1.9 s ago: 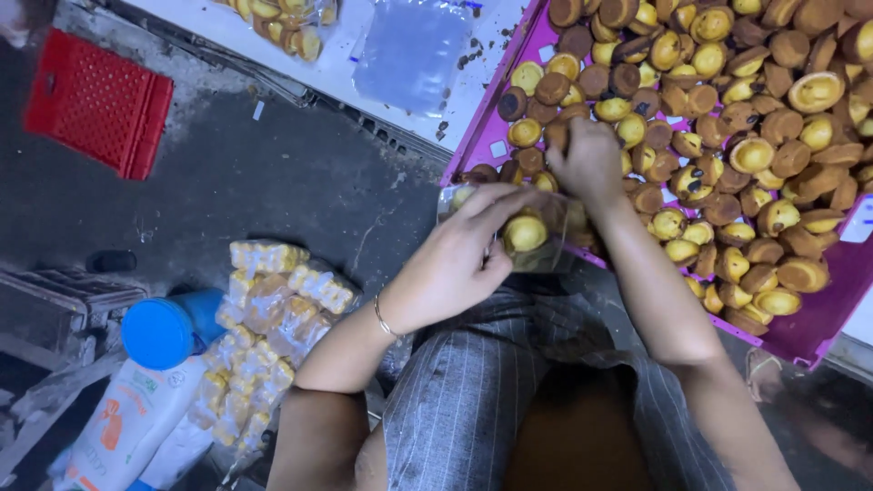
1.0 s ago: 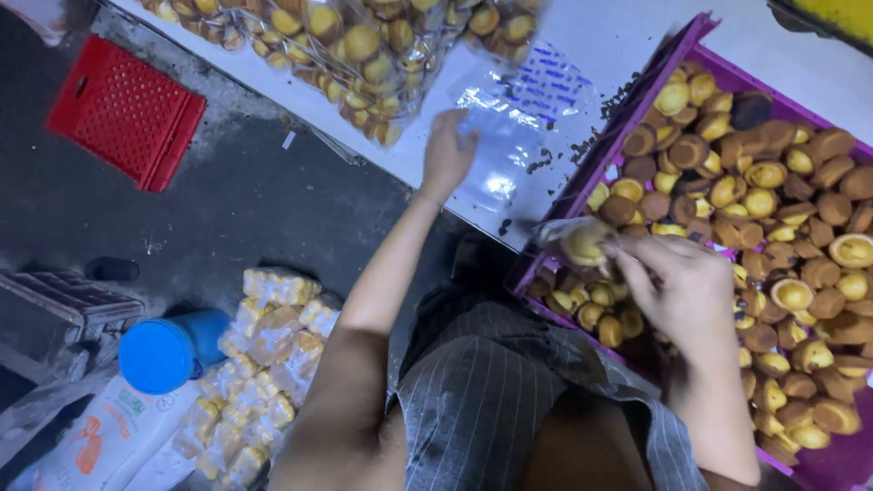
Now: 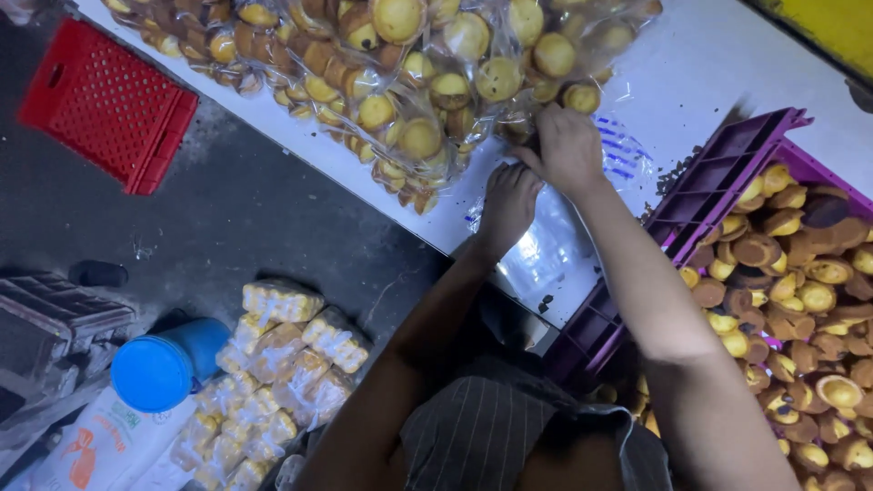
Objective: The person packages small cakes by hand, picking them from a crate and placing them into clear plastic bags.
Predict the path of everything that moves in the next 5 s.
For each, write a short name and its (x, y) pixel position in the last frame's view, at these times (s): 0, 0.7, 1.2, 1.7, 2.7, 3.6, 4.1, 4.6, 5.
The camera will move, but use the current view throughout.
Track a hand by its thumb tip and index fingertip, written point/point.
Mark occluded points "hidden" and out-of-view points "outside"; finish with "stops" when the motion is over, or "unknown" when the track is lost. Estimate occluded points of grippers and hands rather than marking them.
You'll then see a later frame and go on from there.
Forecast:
clear plastic cake bag: (557, 109) (536, 124) stops
clear plastic cake bag: (539, 232) (610, 273) (693, 427) (634, 415) (639, 435) (682, 422) (722, 452) (749, 467) (783, 476)
handful of small round cakes: hidden hidden hidden hidden (835, 203) (859, 393) (747, 418) (746, 428) (776, 470)
left hand: (544, 183)/(537, 185) (633, 288)/(634, 285) (651, 438)/(642, 427) (573, 396)/(585, 395) (606, 377)/(634, 388) (679, 389)/(693, 373) (701, 435)/(756, 415) (726, 446)/(779, 416) (735, 470)/(796, 442)
right hand: (513, 147)/(540, 127) (647, 299)/(657, 290) (731, 396)/(723, 396) (702, 361)/(697, 358) (802, 196)/outside (801, 391)/outside (688, 431)/(701, 414) (739, 429)/(747, 410) (747, 362)/(755, 367)

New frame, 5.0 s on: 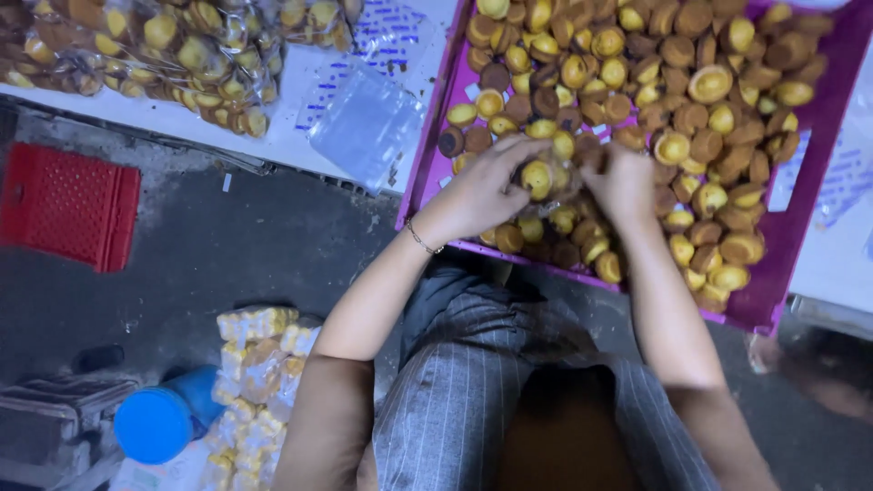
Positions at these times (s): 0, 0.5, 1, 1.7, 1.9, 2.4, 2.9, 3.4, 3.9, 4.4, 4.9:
clear plastic cake bag: (548, 183) (466, 139) (328, 43) (299, 49) stops
clear plastic cake bag: hidden hidden hidden (407, 131) (388, 138) (476, 228) (469, 245) (477, 253) (469, 233) (454, 211) (492, 200)
handful of small round cakes: (540, 180) (460, 140) (324, 44) (298, 49) stops
handful of small round cakes: hidden hidden hidden hidden hidden hidden hidden (633, 128) (574, 144) (527, 144) (575, 132)
left hand: (514, 199)/(551, 150) (435, 116)/(466, 126) (378, 121)/(365, 104) (401, 155)/(394, 154) (386, 115)/(385, 117) (453, 185)/(466, 185) (428, 219)/(444, 216) (430, 236)/(454, 235) (421, 207)/(446, 211) (409, 173)/(432, 180) (471, 182)/(483, 178)
right hand: (591, 157)/(602, 159) (478, 162)/(496, 111) (325, 18)/(340, 19) (384, 60)/(380, 49) (386, 137)/(367, 99) (523, 189)/(492, 171) (556, 180)/(531, 160) (619, 142)/(642, 116) (571, 162)/(573, 121) (504, 146)/(532, 118) (551, 143)/(582, 93)

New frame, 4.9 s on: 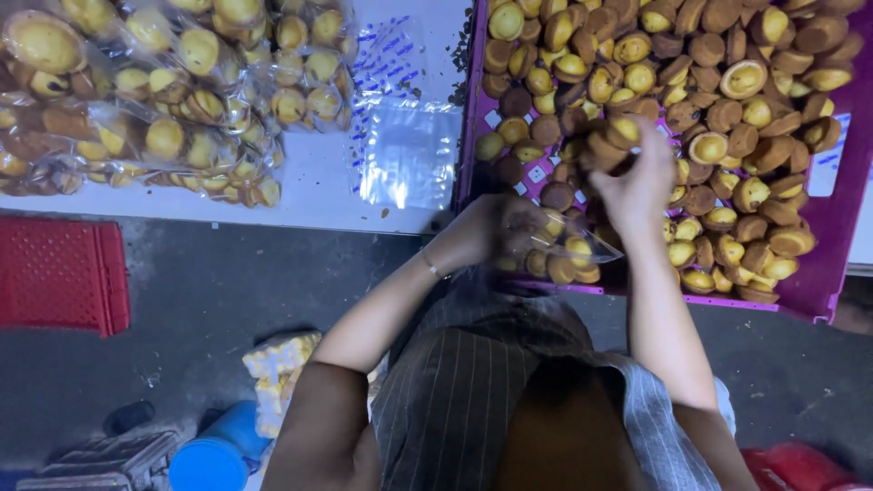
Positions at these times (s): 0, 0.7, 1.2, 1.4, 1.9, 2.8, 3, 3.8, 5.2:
clear plastic cake bag: (552, 241) (553, 265) (564, 254) (573, 242) (544, 255) (316, 143) stops
clear plastic cake bag: hidden hidden hidden hidden hidden (336, 229) (431, 239) (457, 268) (562, 257)
handful of small round cakes: (610, 142) (539, 245) (538, 210) (551, 229) (466, 198) (316, 143) stops
handful of small round cakes: hidden hidden hidden hidden hidden hidden hidden (510, 172) (570, 210)
left hand: (536, 233)/(544, 225) (539, 278)/(568, 234) (556, 284)/(569, 225) (550, 286)/(569, 227) (534, 285)/(562, 222) (320, 222)/(315, 215) (408, 210)/(416, 202) (413, 275)/(437, 258) (553, 246)/(561, 214)
right hand: (596, 167)/(630, 117) (546, 260)/(538, 249) (560, 251)/(567, 226) (583, 179)/(586, 161) (527, 245)/(529, 229) (343, 250)/(332, 207) (442, 224)/(439, 206) (525, 189)/(499, 164) (574, 237)/(564, 181)

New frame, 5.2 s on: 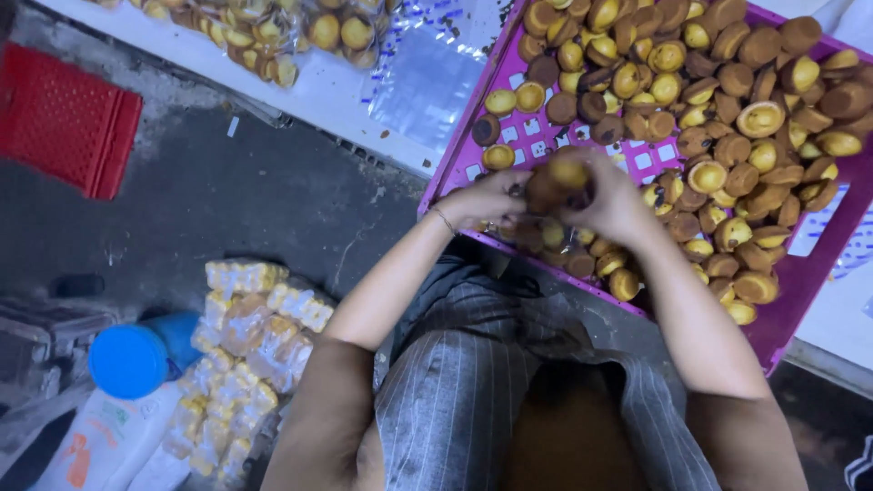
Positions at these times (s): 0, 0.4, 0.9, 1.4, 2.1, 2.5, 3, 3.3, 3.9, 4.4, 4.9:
clear plastic cake bag: (535, 229) (519, 180) (537, 183) (557, 187) (543, 214) (555, 214) (561, 206) (560, 201) (525, 172) (490, 116) (336, 56)
handful of small round cakes: (557, 181) (508, 170) (523, 183) (555, 190) hidden hidden (550, 205) (549, 204) (519, 175) (482, 110) (331, 57)
left hand: (529, 213)/(547, 189) (545, 221)/(563, 206) (507, 198)/(538, 149) (522, 218)/(566, 163) (530, 224)/(575, 180) (544, 226)/(584, 188) (531, 217)/(572, 167) (532, 217)/(569, 165) (507, 179)/(560, 131) (484, 131)/(522, 78) (332, 117)/(315, 104)
right hand: (551, 210)/(560, 151) (530, 177)/(515, 173) (626, 95)/(636, 78) (591, 172)/(584, 167) (557, 209)/(560, 210) (563, 219)/(561, 220) (621, 131)/(620, 125) (610, 134)/(625, 117) (539, 175)/(537, 172) (499, 137)/(510, 126) (338, 59)/(358, 69)

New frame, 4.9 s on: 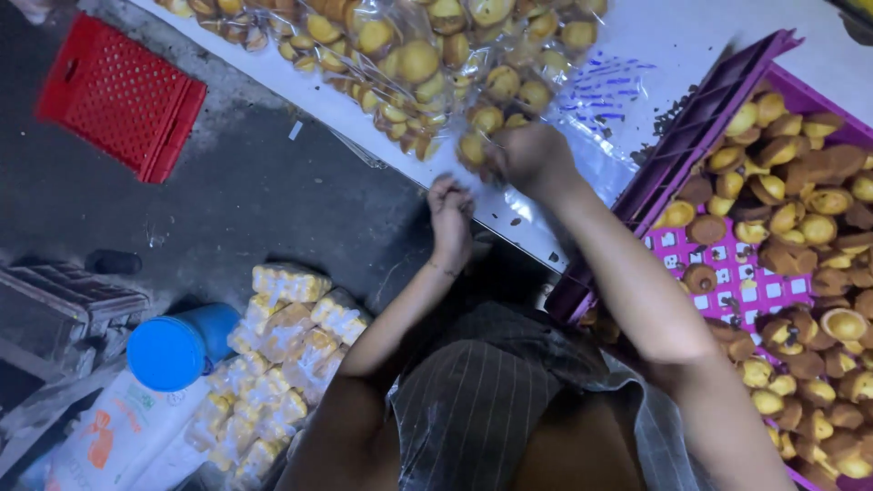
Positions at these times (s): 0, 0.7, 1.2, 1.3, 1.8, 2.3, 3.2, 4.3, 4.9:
clear plastic cake bag: hidden (567, 204) (649, 302) (683, 317) (629, 358) (657, 359) (674, 330) (679, 323) (732, 349)
handful of small round cakes: hidden hidden hidden hidden (798, 232) (705, 226) (712, 285) (678, 316) (721, 343)
left hand: (466, 196)/(453, 183) (568, 219)/(561, 221) (637, 282)/(656, 270) (665, 351)/(667, 359) (583, 345)/(599, 346) (599, 357)/(625, 349) (619, 291)/(650, 298) (667, 318)/(712, 293) (697, 349)/(759, 319)
right hand: (487, 145)/(501, 152) (603, 215)/(599, 197) (671, 262)/(658, 268) (718, 262)/(707, 263) (816, 251)/(814, 213) (693, 238)/(714, 212) (702, 301)/(710, 270) (692, 332)/(679, 297) (742, 259)/(769, 232)

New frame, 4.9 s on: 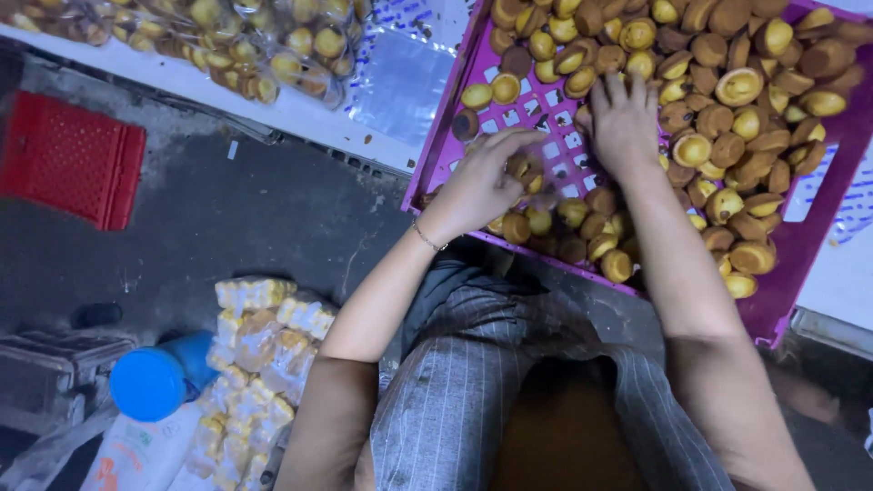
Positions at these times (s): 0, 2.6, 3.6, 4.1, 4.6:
clear plastic cake bag: hidden hidden (490, 265) (438, 244) (415, 201)
right hand: (578, 117)/(593, 84) (584, 185)/(585, 173) (542, 221)/(527, 221) (518, 170)/(507, 153) (516, 142)/(507, 127)

